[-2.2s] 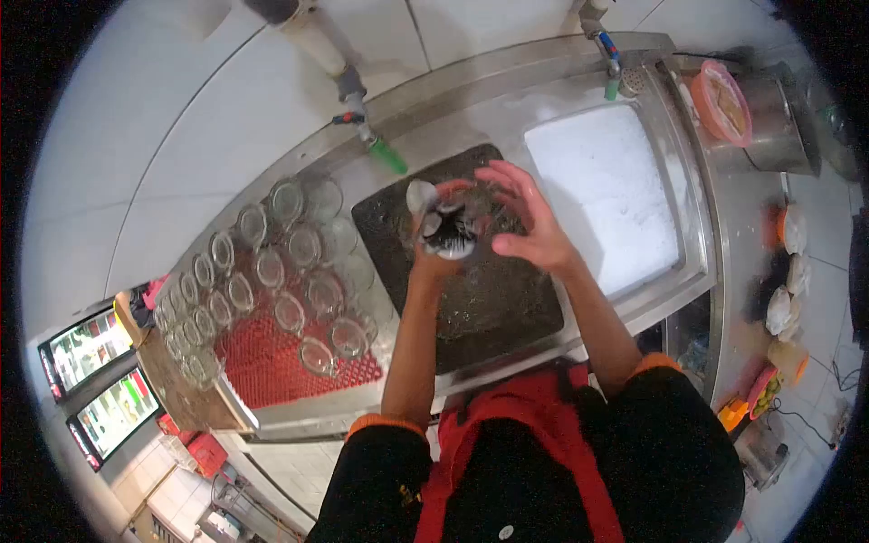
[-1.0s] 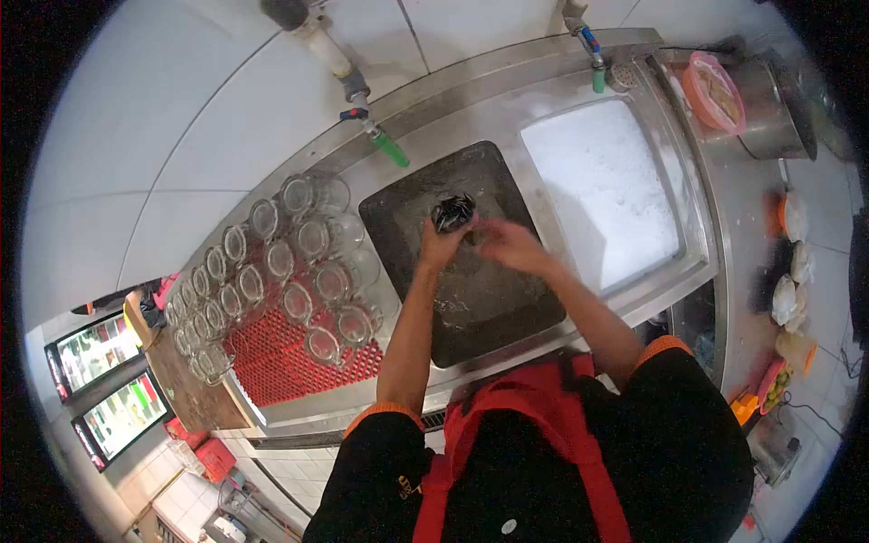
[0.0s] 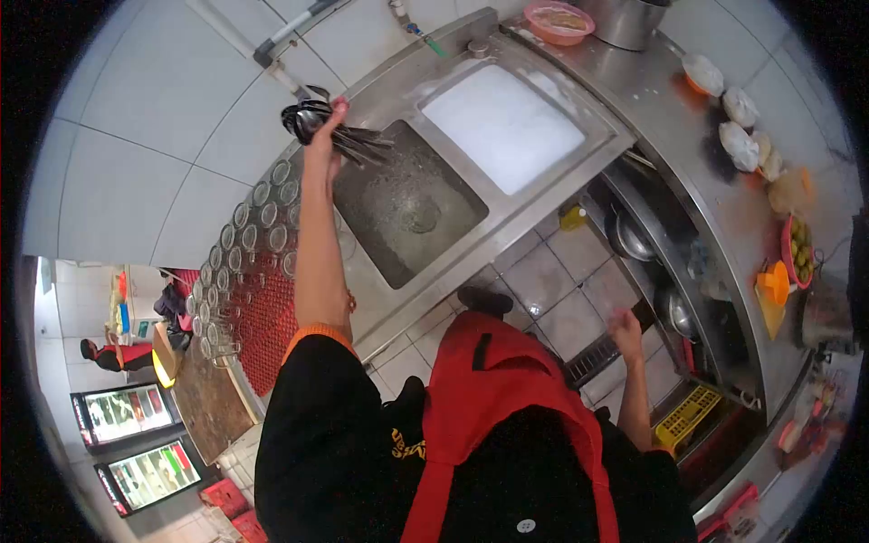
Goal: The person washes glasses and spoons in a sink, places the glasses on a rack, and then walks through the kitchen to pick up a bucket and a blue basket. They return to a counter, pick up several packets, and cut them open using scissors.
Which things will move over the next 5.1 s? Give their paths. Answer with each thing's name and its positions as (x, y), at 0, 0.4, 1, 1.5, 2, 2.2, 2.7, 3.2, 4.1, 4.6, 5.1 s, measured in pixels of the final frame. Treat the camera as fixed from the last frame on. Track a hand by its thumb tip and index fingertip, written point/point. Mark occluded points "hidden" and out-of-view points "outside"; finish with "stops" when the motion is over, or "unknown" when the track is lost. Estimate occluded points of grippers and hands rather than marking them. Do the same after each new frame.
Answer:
bunch of metal spoons: (326, 129) (396, 95) (686, 343) (667, 506) (634, 406) (596, 365) (646, 370) (692, 392) (721, 411) (734, 419) (750, 513)
left hand: (343, 103)/(342, 97) (419, 58)/(432, 52) (714, 297)/(687, 310) (692, 483)/(680, 485) (628, 416)/(640, 402) (600, 384)/(606, 358) (638, 390)/(645, 369) (684, 407)/(696, 381) (720, 420)/(729, 398) (734, 423)/(745, 403) (736, 506)/(750, 498)
right hand: (611, 317)/(614, 308) (613, 420)/(614, 416) (644, 378)/(689, 354) (673, 518)/(681, 520) (477, 486)/(484, 489) (468, 495)/(466, 495) (635, 520)/(635, 518) (675, 506)/(681, 499) (710, 508)/(714, 497) (720, 511)/(725, 498) (751, 526)/(769, 519)

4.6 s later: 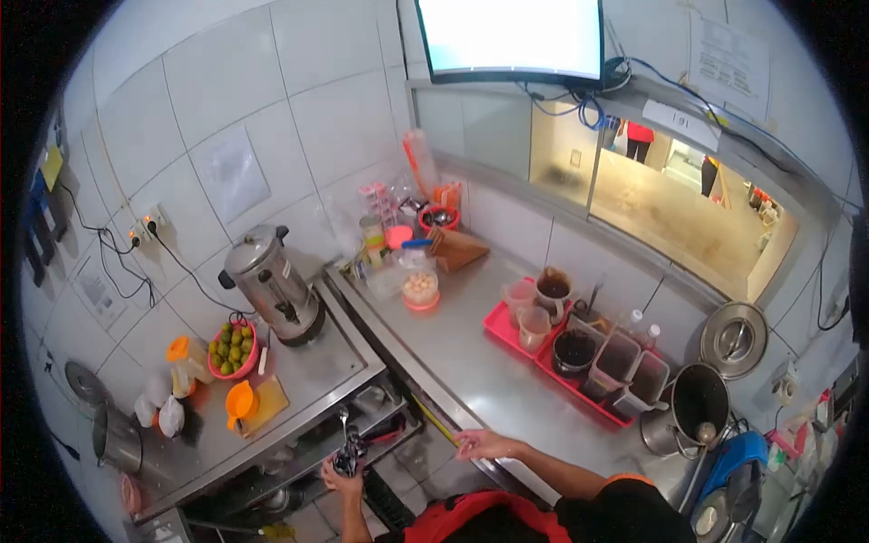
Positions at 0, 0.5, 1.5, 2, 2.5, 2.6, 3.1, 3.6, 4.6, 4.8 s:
bunch of metal spoons: (349, 453) (404, 431) (438, 451) (469, 367) (457, 194) (453, 178) (461, 184) (452, 208) (443, 215) (438, 213)
left hand: (355, 451)/(323, 449) (422, 444)/(405, 422) (464, 435)/(451, 413) (495, 365)/(485, 363) (457, 188)/(447, 185) (444, 175)/(439, 168) (427, 214)/(425, 212) (427, 187)/(434, 189) (429, 208)/(422, 201) (425, 224)/(422, 213)
right hand: (459, 444)/(453, 429) (400, 441)/(397, 388) (432, 445)/(421, 411) (458, 395)/(461, 377) (434, 209)/(441, 203) (432, 193)/(437, 187) (437, 191)/(438, 192) (433, 210)/(443, 201) (436, 202)/(441, 196) (432, 200)/(439, 195)

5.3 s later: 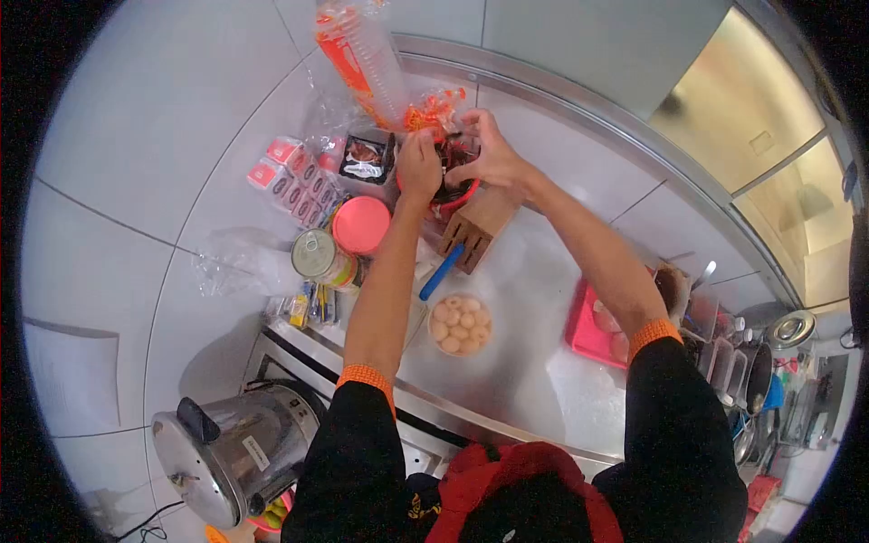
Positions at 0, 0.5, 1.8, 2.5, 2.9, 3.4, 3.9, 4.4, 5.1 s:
bunch of metal spoons: (455, 160) (437, 169) (437, 169) (437, 169) (437, 169) (437, 169) (437, 169) (437, 169) hidden
yellow and blue packets: (292, 307) (292, 307) (292, 307) (304, 312) (287, 280) (451, 474) (572, 482) (637, 475) outside
clear plastic wrapper: (285, 305) (285, 305) (285, 305) (298, 309) (286, 278) (448, 457) (562, 471) (627, 470) outside
left hand: (431, 128)/(431, 124) (428, 135)/(407, 120) (345, 413)/(349, 399) (323, 333)/(291, 311) (268, 310)/(266, 306) (424, 497)/(419, 475) (664, 450)/(651, 445) (676, 453)/(666, 455) outside/(590, 539)
right hand: (446, 164)/(459, 120) (444, 128)/(442, 99) (492, 390)/(484, 369) (583, 440)/(578, 431) (545, 432)/(541, 423) (480, 511)/(490, 497) (632, 466)/(638, 466) (660, 476)/(663, 468) (596, 530)/(591, 525)

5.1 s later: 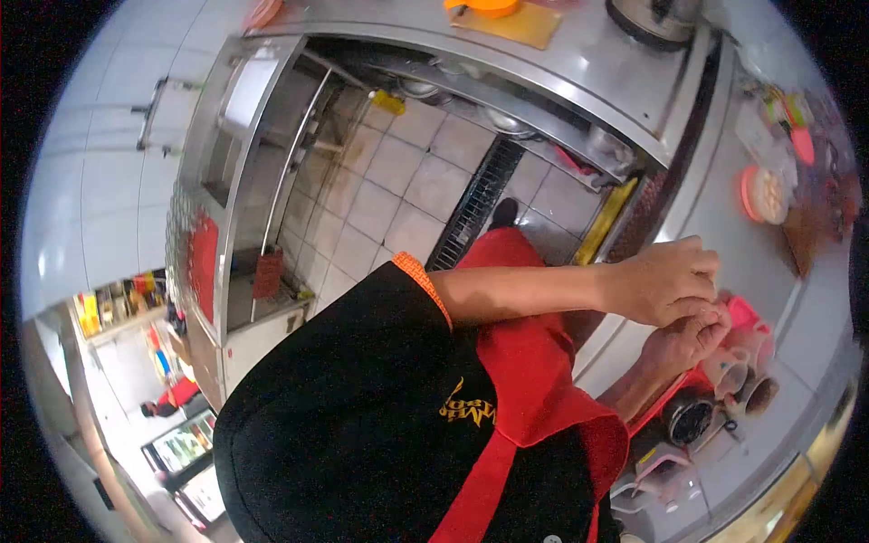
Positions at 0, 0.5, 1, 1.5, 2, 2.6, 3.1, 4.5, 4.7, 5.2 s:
yellow and blue packets: (595, 303) (444, 227) (270, 270) (249, 340) (234, 375) (256, 413) (281, 428) (308, 433) (311, 419) (331, 442)
clear plastic wrapper: (601, 306) (447, 229) (267, 270) (248, 343) (238, 381) (258, 419) (281, 434) (288, 482) (306, 500) (428, 518)
left hand: (703, 315)/(701, 300) (453, 242)/(466, 217) (269, 275)/(272, 268) (256, 347)/(259, 344) (251, 367)/(258, 370) (287, 409)/(280, 412) (285, 434)/(289, 431) (325, 445)/(324, 444) (329, 432)/(327, 427) (341, 444)/(337, 442)
right hand: (715, 307)/(707, 302) (491, 231)/(486, 236) (294, 268)/(301, 270) (266, 343)/(267, 342) (248, 395)/(252, 391) (261, 432)/(263, 433) (298, 442)/(296, 437) (282, 472)/(282, 473) (305, 493)/(305, 496) (417, 507)/(425, 511)

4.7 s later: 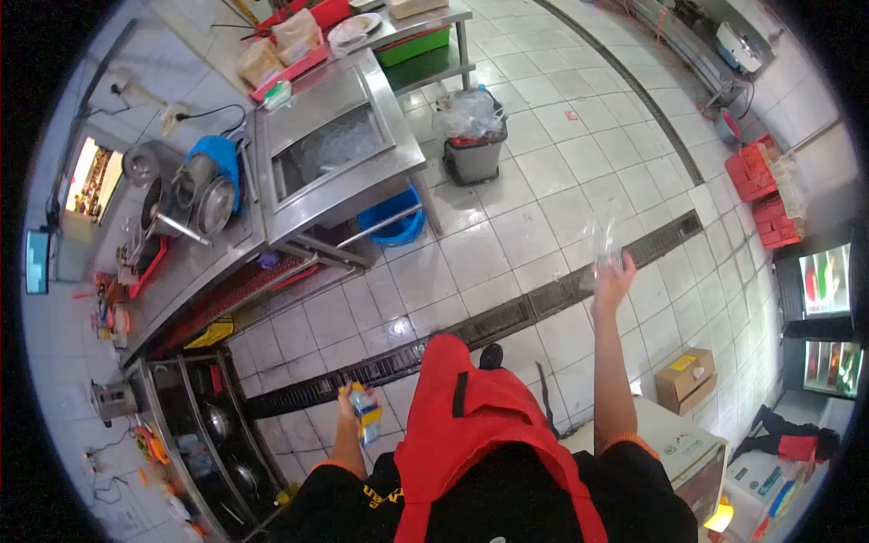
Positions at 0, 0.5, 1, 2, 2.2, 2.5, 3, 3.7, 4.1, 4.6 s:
yellow and blue packets: (364, 413) (434, 344) (488, 193) outside outside outside outside outside outside outside
clear plastic wrapper: (604, 244) (457, 117) hidden hidden hidden hidden hidden hidden hidden hidden
left hand: (348, 379)/(363, 384) (427, 331)/(441, 336) (486, 187)/(499, 197) outside outside outside outside outside outside outside
right hand: (608, 261)/(622, 250) (470, 136)/(463, 125) (492, 121)/(480, 108) (605, 23)/(601, 27) (596, 6)/(595, 11) outside outside outside outside outside

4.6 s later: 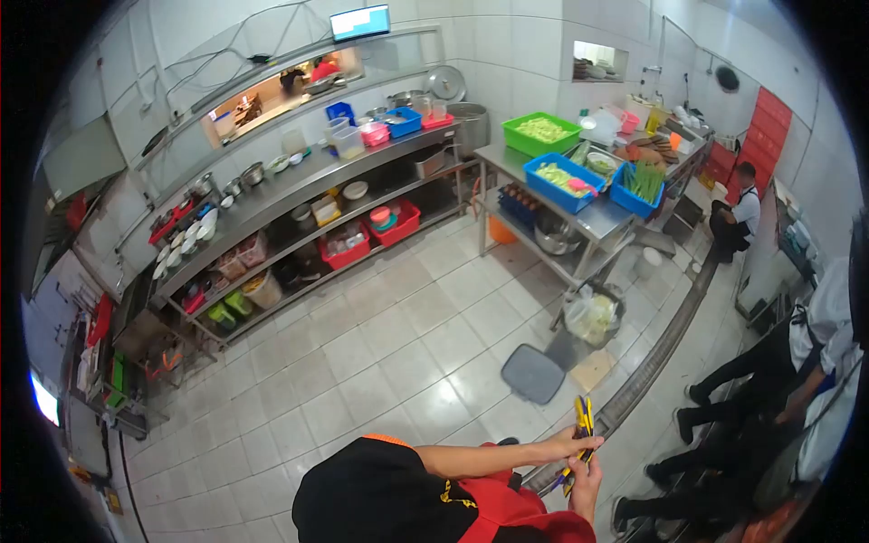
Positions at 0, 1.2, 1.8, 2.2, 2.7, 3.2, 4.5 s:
yellow and blue packets: (581, 437) (709, 261) (728, 246) (715, 238) (749, 220) (757, 210) (763, 214)
left hand: (600, 436)/(595, 437) (717, 257)/(713, 269) (730, 241)/(727, 247) (716, 234)/(714, 237) (753, 220)/(747, 220) (759, 210)/(754, 209) (766, 212)/(761, 214)
right hand: (572, 458)/(584, 441) (721, 360)/(715, 370) (764, 305)/(758, 318) (769, 270)/(766, 278) (771, 240)/(768, 244) (771, 188)/(768, 185) (789, 209)/(787, 211)

